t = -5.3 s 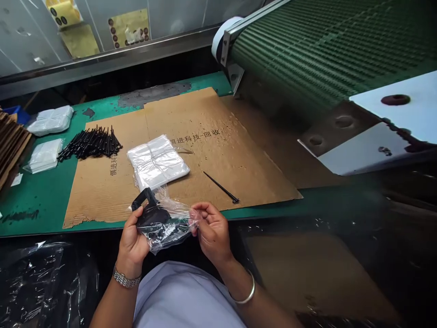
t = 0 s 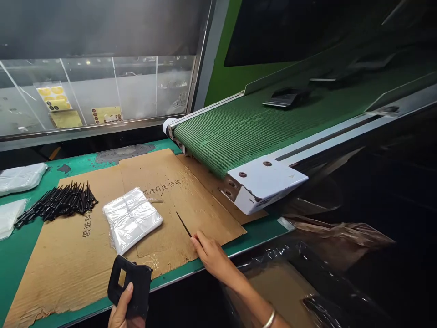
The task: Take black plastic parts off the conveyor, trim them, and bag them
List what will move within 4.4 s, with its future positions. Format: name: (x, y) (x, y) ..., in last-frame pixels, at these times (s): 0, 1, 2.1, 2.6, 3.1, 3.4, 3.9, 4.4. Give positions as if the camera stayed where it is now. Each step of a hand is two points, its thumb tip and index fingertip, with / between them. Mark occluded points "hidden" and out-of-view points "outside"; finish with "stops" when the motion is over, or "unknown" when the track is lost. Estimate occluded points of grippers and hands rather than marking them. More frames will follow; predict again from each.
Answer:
black plastic part: hidden (133, 292) (145, 313) (150, 315) (148, 313) outside outside outside
thin black trimming tool: (187, 229) (137, 315) (147, 310) outside outside (162, 288) (154, 306) (151, 326)
right hand: (190, 237)/(194, 248) (151, 307)/(153, 324) (163, 302)/(165, 319) (160, 323)/outside (166, 317)/outside (171, 292)/(176, 315) (171, 304)/(173, 323) (167, 316)/outside

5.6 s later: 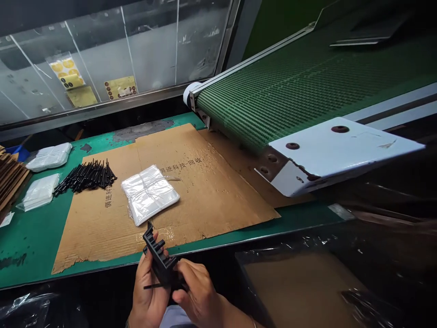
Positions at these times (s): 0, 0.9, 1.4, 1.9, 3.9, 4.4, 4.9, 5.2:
black plastic part: (160, 258) (167, 272) (168, 276) (153, 297) (171, 226) stops
thin black trimming tool: (168, 284) (166, 294) (173, 259) (181, 241) hidden (184, 207) stops
left hand: (154, 246)/(156, 239) (166, 258)/(162, 258) (161, 258)/(158, 245) (163, 272)/(176, 261) unknown
right hand: (181, 289)/(174, 280) (182, 289)/(194, 302) (182, 262)/(185, 280) (189, 244)/(194, 261) (145, 204)/(145, 206) (137, 203)/(142, 204) (139, 205)/(143, 204) (139, 198)/(141, 199)

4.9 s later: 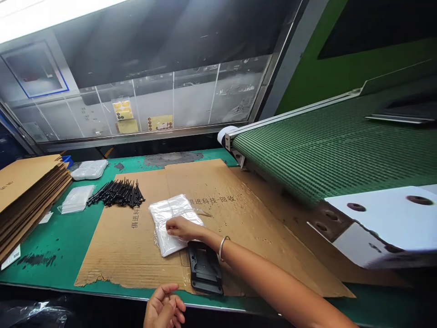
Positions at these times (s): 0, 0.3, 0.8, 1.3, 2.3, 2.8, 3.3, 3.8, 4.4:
black plastic part: (205, 268) (205, 268) (205, 268) (205, 268) (205, 268) (205, 268) (205, 267) (239, 267) (238, 282)
clear plastic bag: hidden hidden (175, 227) (179, 262) (196, 282) (186, 289) (153, 270) (169, 285) (168, 284)
right hand: (165, 234)/(168, 233) (166, 226)/(167, 227) (165, 222)/(170, 226) (178, 256)/(185, 256) (188, 312)/(212, 320) (200, 271)/(205, 280) (210, 274)/(211, 269) (231, 277)/(227, 284) (236, 303)/(227, 304)

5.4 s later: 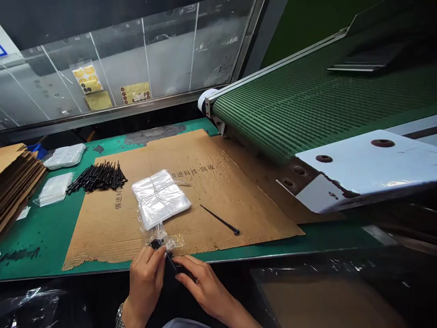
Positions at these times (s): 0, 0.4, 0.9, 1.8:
black plastic part: (166, 261) (164, 251) (162, 259) (153, 266)
clear plastic bag: (157, 237) (164, 246) (177, 261) (168, 285)
left hand: (162, 257)/(166, 249) (187, 280)/(194, 272) outside/(228, 318) (142, 249)/(139, 245)
right hand: (177, 274)/(169, 264) (183, 255)/(184, 239) (177, 255)/(176, 239) (186, 275)/(196, 296)

